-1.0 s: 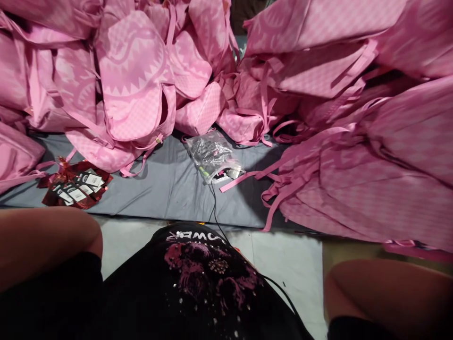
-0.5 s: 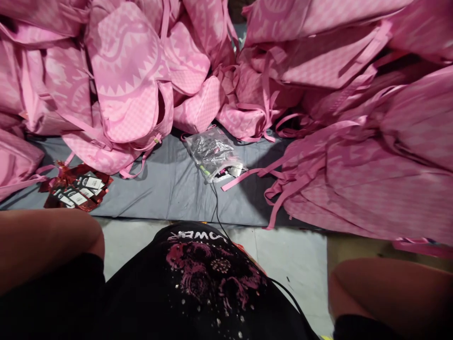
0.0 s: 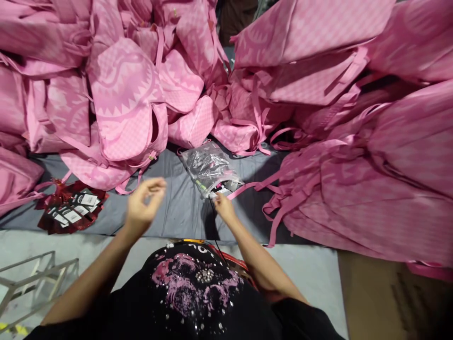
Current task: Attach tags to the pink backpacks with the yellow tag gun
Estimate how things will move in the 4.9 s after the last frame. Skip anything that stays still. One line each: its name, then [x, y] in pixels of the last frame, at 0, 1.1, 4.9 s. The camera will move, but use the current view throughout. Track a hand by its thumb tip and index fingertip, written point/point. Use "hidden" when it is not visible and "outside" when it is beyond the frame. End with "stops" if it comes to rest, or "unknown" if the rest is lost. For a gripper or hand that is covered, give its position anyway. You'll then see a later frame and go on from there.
left hand: [165, 193]/[164, 184] [227, 236]/[223, 229] [210, 206]/[209, 199]
right hand: [214, 199]/[215, 192] [246, 259]/[241, 253] unknown

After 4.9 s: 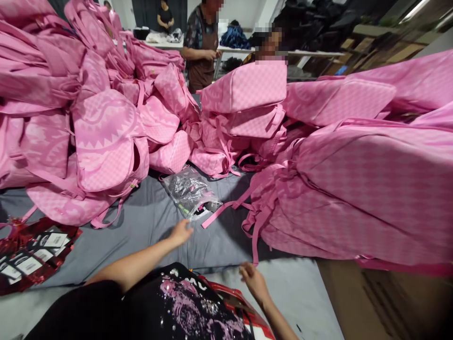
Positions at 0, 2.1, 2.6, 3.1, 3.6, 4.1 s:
clear plastic bag of black cords: [190, 193] [169, 237] [241, 275] outside outside outside
bunch of red hang tags: [34, 253] hidden hidden hidden outside outside

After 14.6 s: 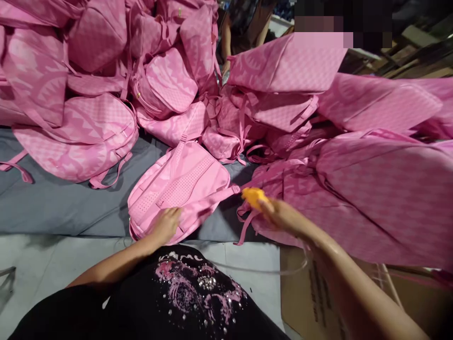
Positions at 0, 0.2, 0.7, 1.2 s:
yellow tag gun: [256, 198] [242, 213] [236, 234] [193, 242]
left hand: [179, 219]/[182, 208] [166, 203]/[169, 205] [155, 194]/[155, 190] [157, 187]/[165, 195]
right hand: [257, 201]/[257, 209] [251, 203]/[248, 213] [232, 240]/[229, 245] [190, 250]/[194, 249]

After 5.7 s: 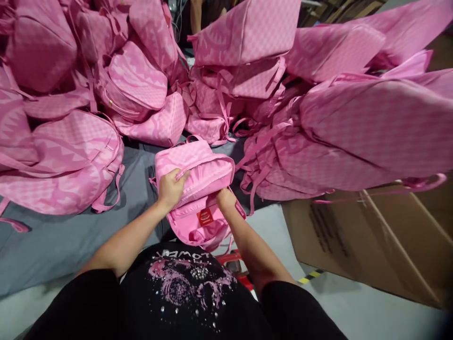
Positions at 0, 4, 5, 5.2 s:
yellow tag gun: hidden [223, 177] [138, 172] [120, 193]
pink shark-print backpack: [197, 192] [219, 182] stops
pink shark-print backpack: hidden [154, 182] [121, 199] [120, 203]
left hand: [192, 175]/[182, 186] [154, 181]/[126, 170] [64, 206]/[91, 207] [63, 206]/[95, 209]
right hand: [216, 190]/[220, 194] [219, 176]/[217, 183] [126, 202]/[149, 206] [110, 206]/[140, 207]

